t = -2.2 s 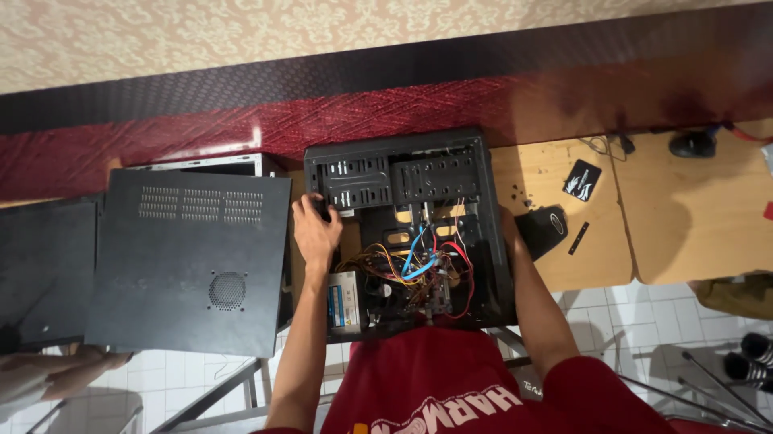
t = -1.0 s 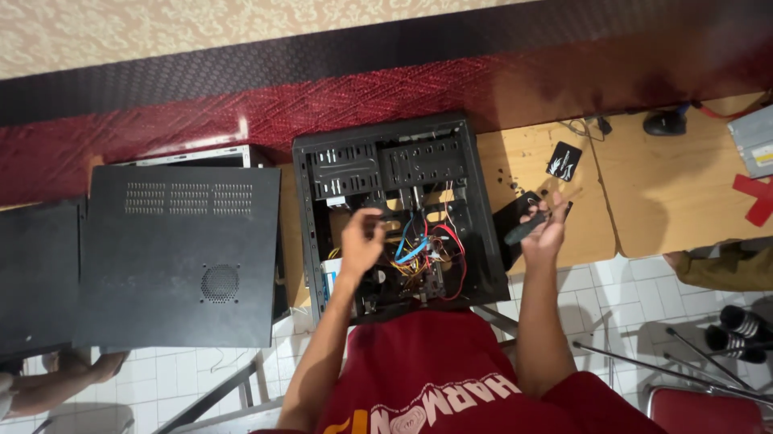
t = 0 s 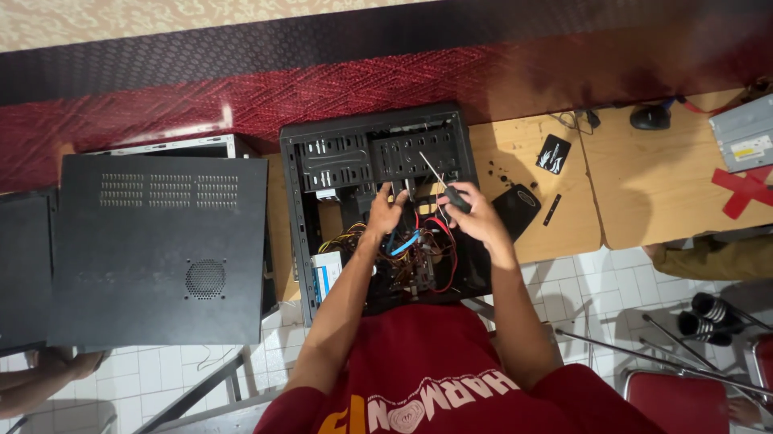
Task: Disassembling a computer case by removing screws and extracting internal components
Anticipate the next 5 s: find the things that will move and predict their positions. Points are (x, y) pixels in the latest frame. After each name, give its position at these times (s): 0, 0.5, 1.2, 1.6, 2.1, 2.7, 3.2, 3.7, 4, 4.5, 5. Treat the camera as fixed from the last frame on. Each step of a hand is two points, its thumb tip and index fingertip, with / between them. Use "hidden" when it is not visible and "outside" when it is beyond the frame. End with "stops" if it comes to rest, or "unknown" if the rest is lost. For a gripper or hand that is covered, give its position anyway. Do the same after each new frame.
screwdriver with dark green handle: (446, 188) (455, 183) (469, 170) (470, 172) (469, 171) (468, 171) (469, 172) (470, 171) (462, 177) (451, 187) (451, 188)
left hand: (405, 191)/(394, 181) (410, 189)/(385, 185) (410, 195)/(389, 187) (404, 211)/(389, 202) (413, 207)/(388, 195) (417, 198)/(406, 131) (411, 213)/(423, 140) (414, 208)/(413, 128) stops
right hand: (446, 207)/(450, 185) (456, 198)/(458, 177) (475, 180)/(477, 171) (480, 180)/(480, 173) (478, 179)/(478, 173) (479, 179)/(478, 173) (480, 179)/(479, 174) (481, 178)/(480, 173) (473, 182)/(475, 177) (461, 192)/(460, 184) (459, 193)/(459, 184)

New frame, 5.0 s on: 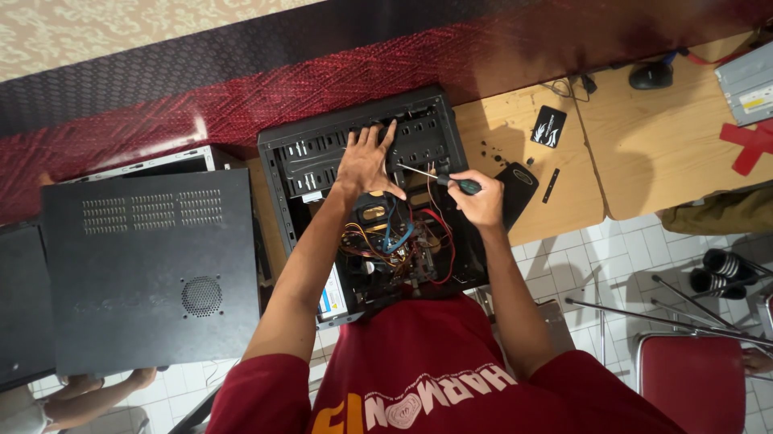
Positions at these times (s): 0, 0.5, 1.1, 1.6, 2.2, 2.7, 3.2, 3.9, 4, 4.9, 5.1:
screwdriver with dark green handle: (441, 180) (407, 153) (390, 137) (387, 132) (399, 135) (405, 138) (406, 137) (411, 126) (413, 121) stops
left hand: (405, 203)/(394, 124) (405, 203)/(395, 125) (409, 204)/(390, 142) (406, 202)/(389, 141) (403, 206)/(390, 133) (402, 203)/(389, 130) (403, 204)/(387, 123) (403, 199)/(382, 123) (404, 198)/(378, 123) (404, 197)/(377, 129) (404, 196)/(376, 129)
right hand: (450, 183)/(448, 175) (415, 171)/(410, 167) (382, 134)/(369, 124) (380, 137)/(371, 141) (391, 128)/(379, 127) (399, 134)/(390, 131) (399, 138)/(394, 135) (413, 128)/(411, 108) (415, 124)/(412, 103) (427, 109)/(436, 106) (425, 108)/(432, 105)

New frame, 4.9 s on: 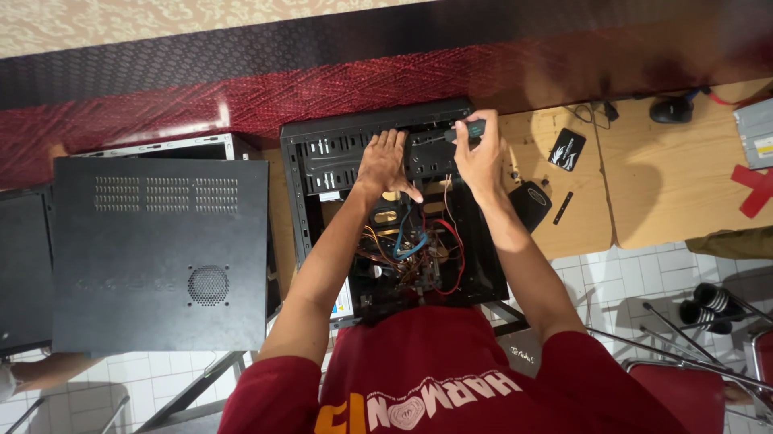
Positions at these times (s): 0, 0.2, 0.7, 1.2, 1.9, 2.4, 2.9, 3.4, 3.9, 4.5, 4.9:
screwdriver with dark green handle: (452, 134) (450, 133) (423, 131) (426, 117) (416, 147) hidden hidden hidden hidden (420, 116) (436, 118)
right hand: (461, 123)/(470, 121) (458, 121)/(466, 119) (418, 134)/(409, 125) (418, 115)/(414, 114) (415, 144)/(406, 148) (411, 101)/(412, 109) (418, 105)/(423, 106) (403, 115)/(417, 86) (411, 137)/(399, 114) (411, 102)/(400, 97) (426, 120)/(425, 109)

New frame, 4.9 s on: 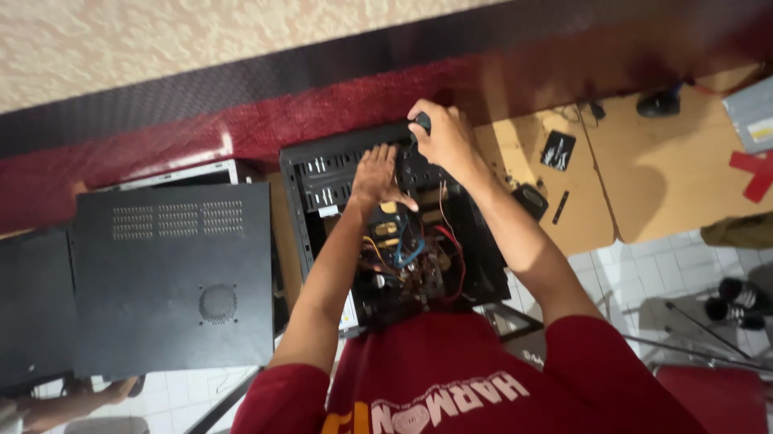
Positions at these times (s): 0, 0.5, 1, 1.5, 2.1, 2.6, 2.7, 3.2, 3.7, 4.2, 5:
screwdriver with dark green handle: (419, 129) (437, 135) (448, 143) (452, 160) (500, 197) hidden hidden hidden hidden hidden hidden
black mouse pad with oval logo: (529, 204) (529, 204) (529, 204) (529, 204) (529, 204) (529, 204) (529, 204) (529, 204) (529, 204) (529, 204) (560, 206)
right hand: (410, 132)/(408, 122) (430, 135)/(444, 145) (438, 141)/(453, 152) (462, 155)/(465, 172) (497, 218)/(505, 199) (479, 221)/(482, 211) (479, 223)/(482, 214) (474, 226)/(473, 219) (494, 222)/(488, 218) (548, 213)/(555, 220) (538, 218)/(554, 212)

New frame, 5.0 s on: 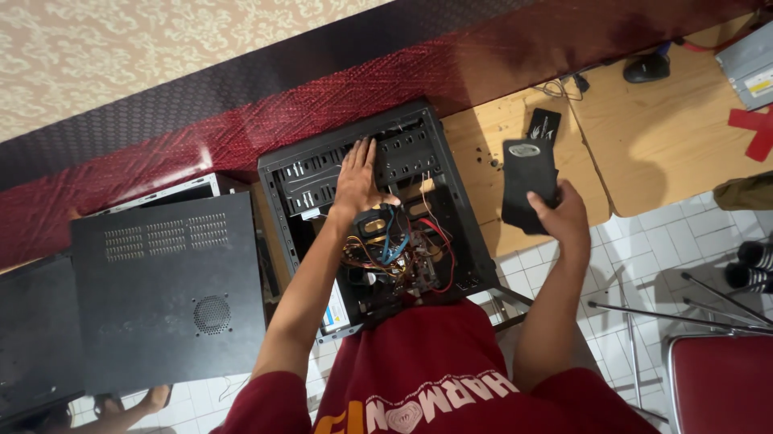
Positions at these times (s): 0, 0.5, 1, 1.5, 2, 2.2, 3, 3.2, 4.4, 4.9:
black mouse pad with oval logo: (529, 184) (372, 240) (364, 265) (362, 257) (373, 257) (377, 259) (378, 271) (373, 270) (376, 249) (372, 248)
left hand: (402, 202)/(377, 147) (370, 228)/(360, 218) (361, 244)/(365, 231) (344, 236)/(326, 220) (364, 271)/(348, 224) (361, 265)/(358, 238) (378, 269)/(383, 243) (393, 260)/(394, 259) (390, 245)/(381, 232) (381, 234)/(379, 225)
right hand: (522, 198)/(540, 191) (380, 246)/(377, 219) (375, 258)/(383, 211) (408, 245)/(413, 195) (425, 270)/(413, 217) (420, 275)/(408, 220) (416, 237)/(416, 218) (406, 238)/(408, 217) (386, 250)/(382, 217) (388, 239)/(386, 222)

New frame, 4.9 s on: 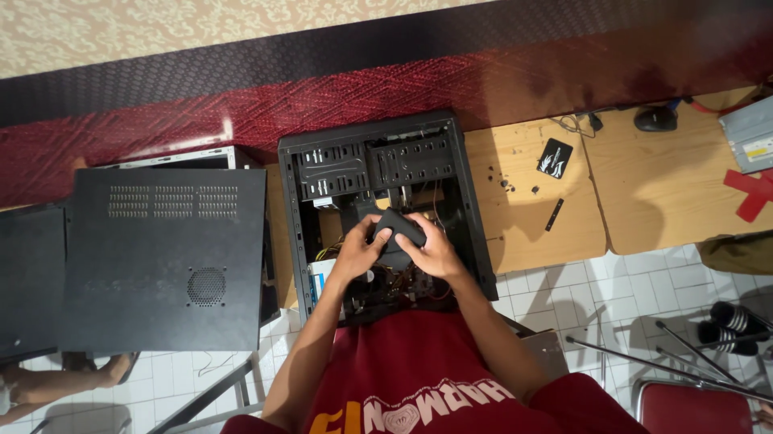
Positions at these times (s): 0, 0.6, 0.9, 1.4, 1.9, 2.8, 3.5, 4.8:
black mouse pad with oval logo: (397, 236) (408, 231) (396, 228) (397, 233) (396, 228) (404, 212) (406, 196) (395, 153)
left hand: (393, 231)/(391, 223) (405, 245)/(401, 219) (401, 241)/(391, 215) (393, 240)/(393, 210) (387, 235)/(382, 208) (396, 215)/(393, 204) (396, 214)/(384, 209) (355, 187)/(344, 159)
right hand: (399, 238)/(399, 221) (412, 220)/(417, 206) (400, 226)/(391, 208) (394, 239)/(392, 213) (390, 238)/(392, 214) (395, 224)/(403, 210) (407, 201)/(404, 202) (404, 148)/(397, 155)

